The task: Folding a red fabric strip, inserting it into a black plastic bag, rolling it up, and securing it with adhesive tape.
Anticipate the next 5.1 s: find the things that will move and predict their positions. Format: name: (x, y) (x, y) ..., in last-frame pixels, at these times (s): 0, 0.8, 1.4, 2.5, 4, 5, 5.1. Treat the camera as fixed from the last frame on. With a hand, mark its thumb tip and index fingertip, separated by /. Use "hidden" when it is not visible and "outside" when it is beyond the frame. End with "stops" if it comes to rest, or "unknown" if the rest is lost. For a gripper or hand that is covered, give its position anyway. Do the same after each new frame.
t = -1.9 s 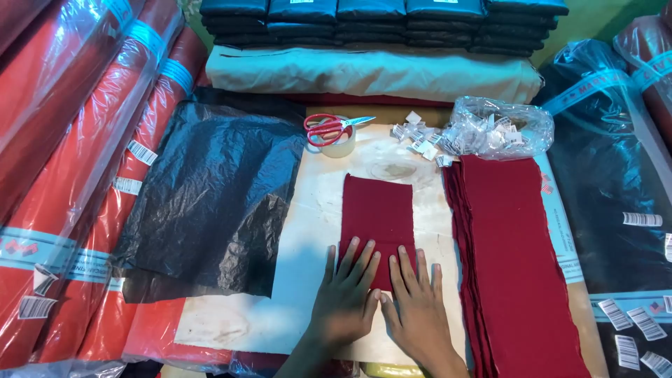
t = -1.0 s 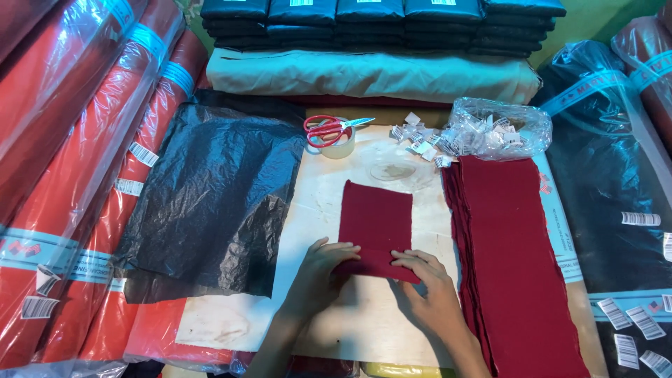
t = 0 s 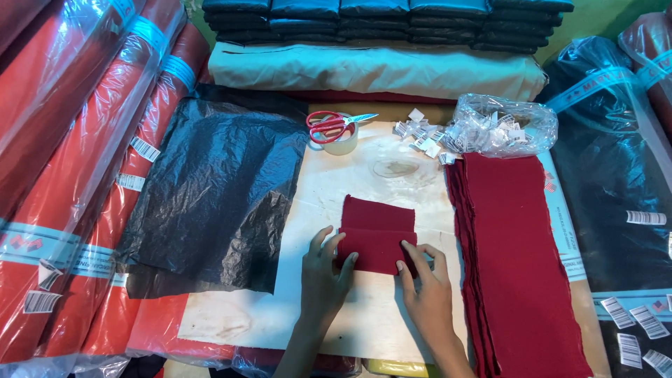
small folded red fabric strip: (377, 236) (376, 232) (378, 231) (376, 233) (419, 207) (436, 187) (438, 186)
left hand: (355, 254)/(343, 235) (377, 257)/(378, 227) (370, 254)/(362, 237) (370, 252)/(375, 223) (418, 222)/(408, 193) (432, 204)/(428, 175) (432, 203)/(430, 175)
right hand: (402, 265)/(405, 242) (387, 257)/(391, 226) (403, 266)/(399, 243) (382, 253)/(393, 221) (442, 263)/(445, 241) (433, 260)/(425, 249) (432, 259)/(423, 248)

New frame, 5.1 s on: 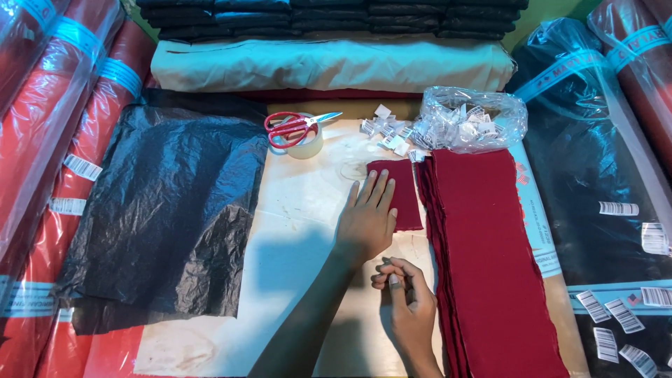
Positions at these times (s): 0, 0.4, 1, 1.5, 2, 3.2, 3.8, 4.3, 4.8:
small folded red fabric strip: (398, 194) (395, 194) (394, 198) (394, 198) (394, 198) (394, 198) (386, 184) (382, 188) (435, 216)
black plastic bag: (166, 210) (166, 210) (166, 210) (166, 210) (193, 207) (307, 316) (279, 324) (281, 329) (311, 312)
left hand: (396, 209)/(393, 179) (412, 203)/(400, 172) (390, 230)/(382, 198) (354, 260)/(359, 240) (209, 302)/(210, 282) (321, 299)/(317, 259) (312, 320)/(302, 280) (315, 323)/(304, 283) (377, 293)/(359, 250)
right hand: (397, 273)/(389, 261) (393, 275)/(384, 264) (393, 274)/(382, 267) (394, 276)/(385, 269) (404, 288)/(393, 284) (406, 268)/(418, 243) (382, 199)/(411, 188) (389, 188)/(402, 176) (460, 226)/(463, 199)

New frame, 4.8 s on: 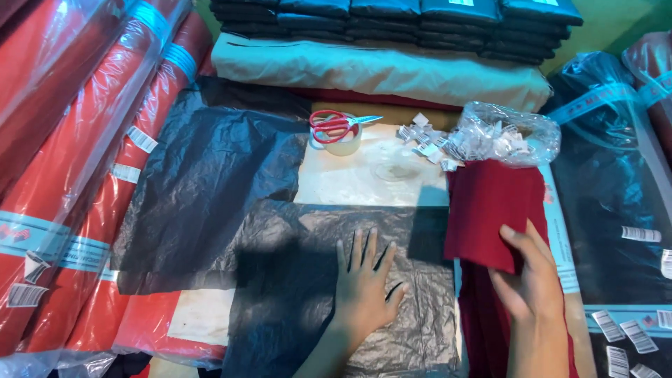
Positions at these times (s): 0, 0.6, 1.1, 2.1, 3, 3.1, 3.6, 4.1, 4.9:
small folded red fabric strip: (486, 215) (387, 297) (366, 290) (358, 286) hidden hidden hidden hidden hidden
black plastic bag: (344, 294) (348, 294) (348, 294) (354, 293) (385, 291) (388, 291) (394, 294) stops
left hand: (409, 285)/(395, 244) (376, 293)/(376, 273) (292, 294)/(289, 280) (270, 288)/(271, 284) (379, 292)/(385, 268) (394, 295)/(398, 274) (391, 308)/(399, 284) (387, 307)/(381, 263) (339, 376)/(340, 369)
right hand: (503, 230)/(506, 206) (400, 299)/(399, 281) (377, 280)/(380, 265) (376, 285)/(390, 254) (395, 282)/(390, 271) (424, 281)/(411, 275) (420, 294)/(421, 280) (422, 305)/(416, 295) (424, 307)/(417, 287)

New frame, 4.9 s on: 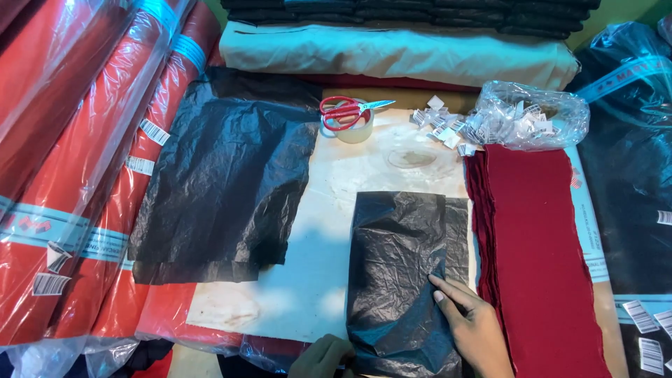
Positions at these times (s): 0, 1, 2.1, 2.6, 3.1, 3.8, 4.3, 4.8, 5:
black plastic bag: (410, 281) (407, 283) (407, 286) (405, 287) (405, 286) (406, 285) (399, 269) (380, 259) (382, 262)
left hand: (351, 365)/(352, 358) (348, 356)/(339, 353) (362, 291)/(362, 263) (388, 238)/(393, 209) (387, 264)/(404, 253) (389, 277)/(402, 254) (379, 267)/(383, 241) (385, 298)/(365, 260) (381, 328)/(370, 267)
right hand: (438, 295)/(430, 275) (374, 326)/(373, 298) (386, 295)/(393, 265) (383, 297)/(392, 269) (383, 300)/(392, 268) (374, 328)/(382, 304) (379, 328)/(381, 303) (405, 307)/(406, 272) (405, 317)/(402, 279)

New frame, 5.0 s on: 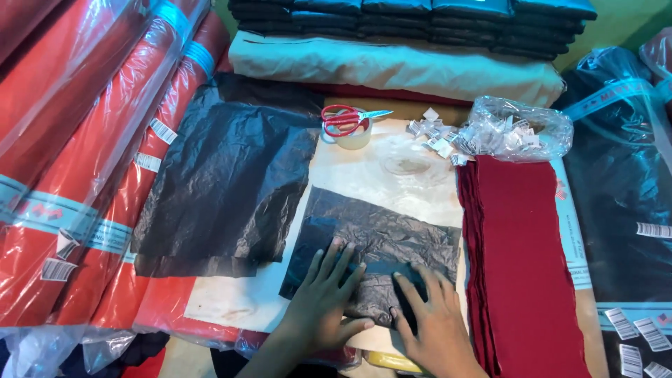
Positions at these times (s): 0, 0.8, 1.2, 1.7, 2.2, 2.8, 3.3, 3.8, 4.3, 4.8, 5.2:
left hand: (373, 322)/(365, 265) (352, 323)/(363, 264) (347, 325)/(358, 260) (352, 324)/(351, 262) (367, 327)/(352, 271) (375, 328)/(352, 273) (375, 326)/(353, 272) (375, 325)/(353, 271) (373, 327)/(353, 265) (371, 327)/(353, 265) (376, 334)/(367, 279)
right hand: (396, 314)/(395, 278) (378, 331)/(378, 277) (380, 330)/(377, 276) (382, 327)/(377, 278) (407, 331)/(417, 291) (408, 320)/(424, 283) (401, 325)/(423, 286) (414, 318)/(433, 284) (403, 291)/(411, 258) (394, 303)/(386, 269) (376, 315)/(379, 269)

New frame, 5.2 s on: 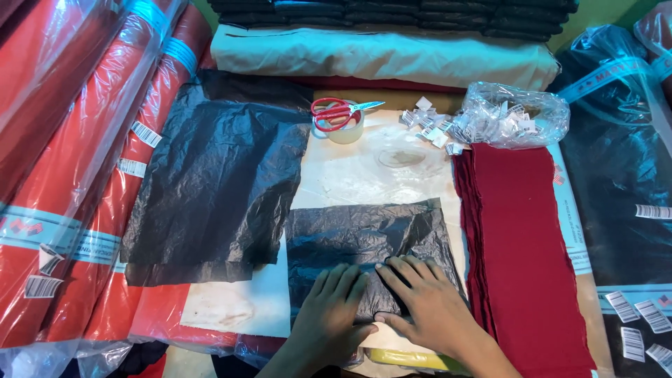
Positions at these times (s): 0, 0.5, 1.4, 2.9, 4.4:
black plastic bag: (373, 264) (372, 264) (370, 258) (358, 241) (372, 238)
left hand: (378, 333)/(367, 278) (370, 333)/(360, 269) (346, 312)/(359, 269) (315, 234)/(317, 232) (375, 267)/(371, 236)
right hand: (377, 314)/(378, 267) (381, 328)/(379, 266) (401, 309)/(383, 262) (407, 250)/(392, 220) (389, 265)/(390, 233)

